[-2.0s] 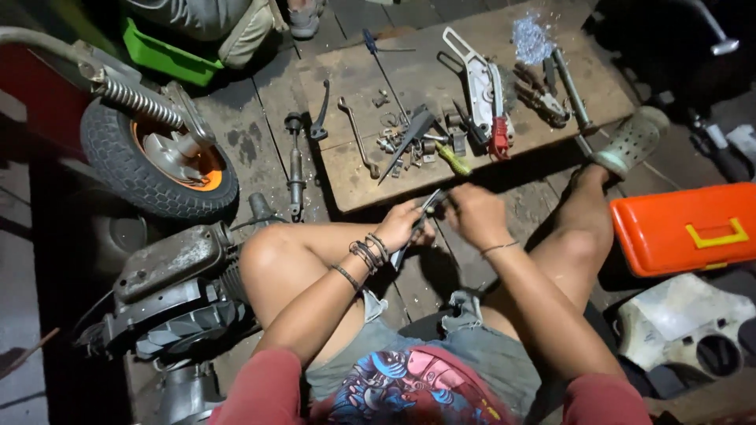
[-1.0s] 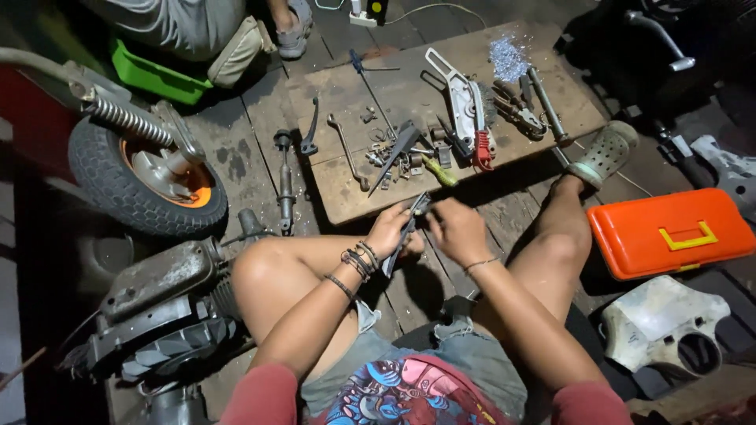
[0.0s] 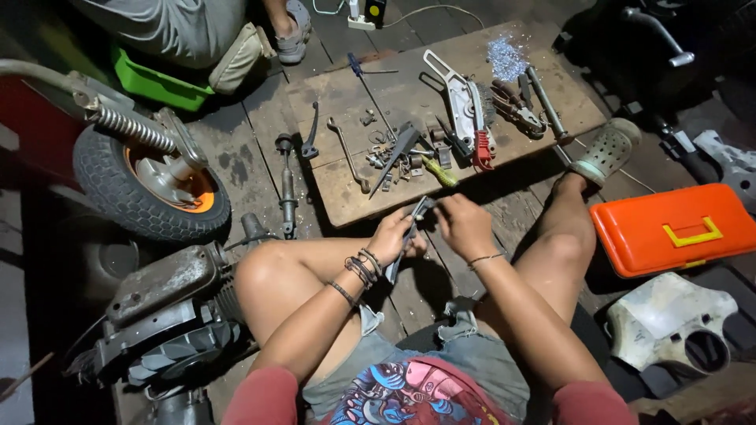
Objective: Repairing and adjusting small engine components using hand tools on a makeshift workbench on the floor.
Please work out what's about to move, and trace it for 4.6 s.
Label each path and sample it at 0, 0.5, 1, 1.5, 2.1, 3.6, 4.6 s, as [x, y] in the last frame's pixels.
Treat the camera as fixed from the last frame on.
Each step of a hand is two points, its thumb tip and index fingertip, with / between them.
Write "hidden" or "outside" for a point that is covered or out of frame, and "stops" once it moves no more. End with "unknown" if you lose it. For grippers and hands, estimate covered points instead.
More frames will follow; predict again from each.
right hand: [440, 214]/[442, 208] [432, 228]/[435, 220] [441, 220]/[442, 216] [446, 217]/[447, 209] [444, 217]/[448, 208] [445, 225]/[447, 218] [441, 227]/[442, 219]

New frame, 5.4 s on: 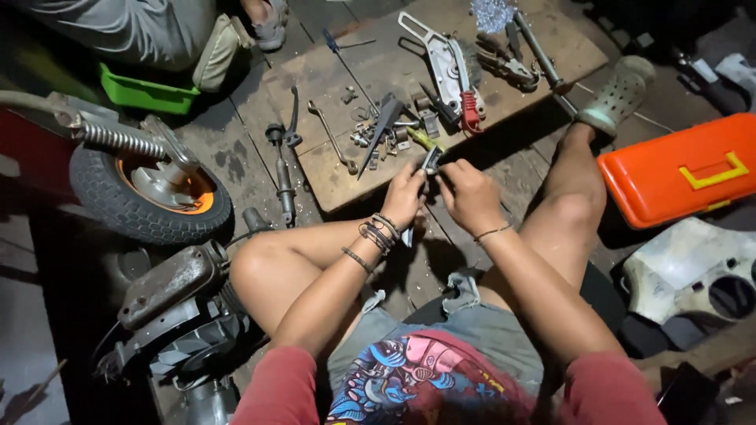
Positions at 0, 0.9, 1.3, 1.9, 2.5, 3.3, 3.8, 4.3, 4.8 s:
long silver metal bracket with dark lever: [421, 191] [454, 168] [486, 166] [489, 154] [489, 165] [482, 174] [484, 146] [479, 158] [483, 155]
left hand: [421, 173]/[428, 171] [458, 143]/[472, 133] [493, 138]/[506, 135] [493, 130]/[501, 133] [491, 141]/[502, 134] [487, 144]/[495, 141] [486, 122]/[488, 129] [480, 133]/[491, 128] [485, 129]/[496, 122]
right hand: [443, 182]/[443, 176] [483, 158]/[486, 145] [535, 159]/[540, 142] [525, 145]/[529, 133] [523, 148]/[534, 149] [519, 151]/[524, 138] [513, 146]/[521, 132] [519, 135]/[526, 124] [514, 140]/[517, 135]

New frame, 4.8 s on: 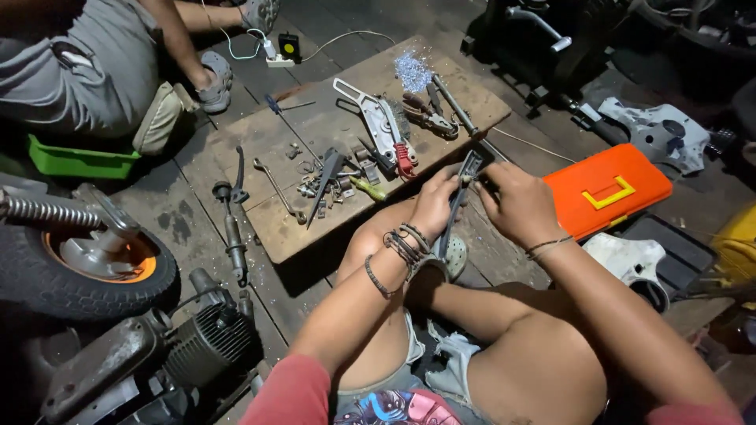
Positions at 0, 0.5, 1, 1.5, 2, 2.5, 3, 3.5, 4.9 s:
long silver metal bracket with dark lever: [456, 202] [456, 196] [451, 225] [441, 240] [439, 248] [440, 248] [428, 253] [437, 262] [404, 257]
left hand: [456, 176]/[466, 168] [455, 178]/[465, 165] [451, 203]/[462, 194] [440, 229]/[448, 225] [436, 229]/[443, 227] [439, 205]/[451, 232] [430, 235]/[437, 234] [439, 243]/[431, 241] [402, 242]/[410, 245]
right hand: [484, 187]/[487, 183] [482, 182]/[486, 173] [493, 206]/[488, 191] [468, 228]/[472, 218] [456, 237]/[460, 225] [457, 242]/[463, 237] [448, 242]/[447, 238] [452, 251]/[460, 241] [421, 253]/[424, 247]

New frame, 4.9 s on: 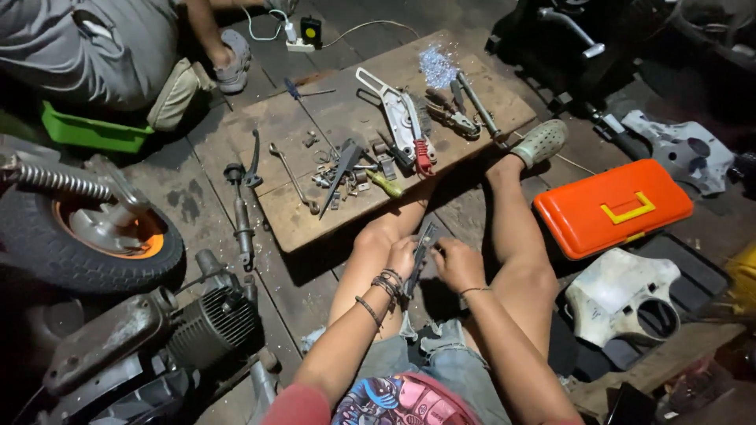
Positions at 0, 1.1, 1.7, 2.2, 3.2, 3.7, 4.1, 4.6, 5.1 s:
long silver metal bracket with dark lever: [418, 257] [406, 230] [411, 232] [410, 221] [408, 230] [412, 230] [408, 228] [408, 228] [404, 223]
left hand: [416, 243]/[424, 245] [408, 216]/[411, 214] [409, 222]/[411, 217] [411, 209]/[416, 203] [411, 218]/[415, 210] [410, 216]/[415, 210] [408, 216]/[413, 210] [407, 214]/[412, 206] [403, 213]/[406, 207]
right hand: [436, 254]/[439, 248] [427, 219]/[429, 213] [433, 224]/[434, 218] [435, 213]/[435, 209] [431, 219]/[433, 214] [441, 212]/[440, 208] [429, 219]/[427, 214] [430, 221]/[429, 216] [417, 232]/[416, 224]

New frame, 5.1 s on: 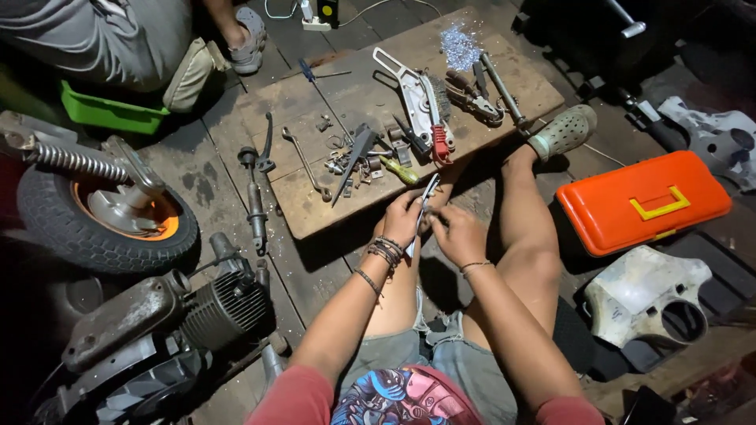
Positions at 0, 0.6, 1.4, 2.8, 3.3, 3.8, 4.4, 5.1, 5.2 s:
long silver metal bracket with dark lever: [422, 211] [420, 211] [418, 211] [439, 206] [442, 207] [439, 217] [425, 223] [433, 227] [435, 232]
left hand: [422, 201]/[425, 195] [420, 201]/[422, 201] [419, 201]/[422, 199] [434, 194]/[439, 188] [432, 194]/[436, 187] [432, 205]/[435, 196] [420, 210]/[424, 205] [428, 213]/[430, 208] [432, 218]/[435, 212]
right hand: [435, 221]/[434, 213] [430, 226]/[431, 221] [430, 222]/[429, 218] [450, 213]/[450, 207] [448, 226]/[447, 214] [442, 229]/[446, 220] [434, 239]/[433, 226] [441, 242]/[440, 228] [442, 239]/[441, 225]

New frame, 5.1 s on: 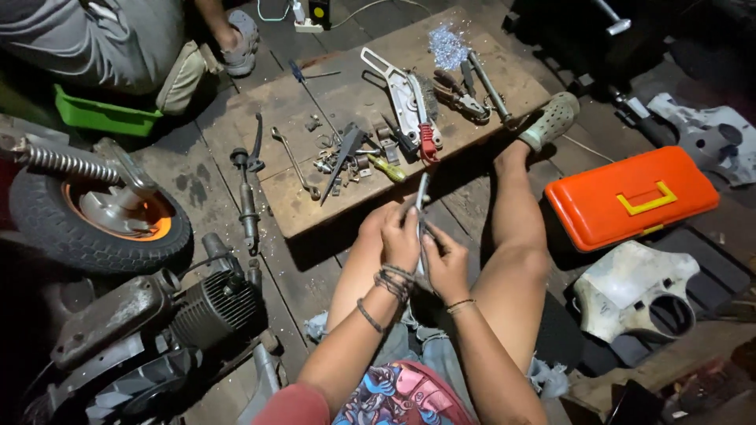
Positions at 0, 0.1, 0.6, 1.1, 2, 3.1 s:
long silver metal bracket with dark lever: [419, 224] [421, 230] [384, 229] [384, 239] [412, 241] [409, 236]
left hand: [414, 211]/[416, 206] [418, 216]/[421, 210] [378, 219]/[380, 207] [378, 231]/[381, 221] [408, 234]/[413, 217] [404, 232]/[406, 213]
right hand: [427, 239]/[427, 226] [428, 237]/[428, 222] [394, 250]/[392, 233] [391, 253]/[391, 235] [421, 250]/[419, 233] [416, 251]/[414, 235]

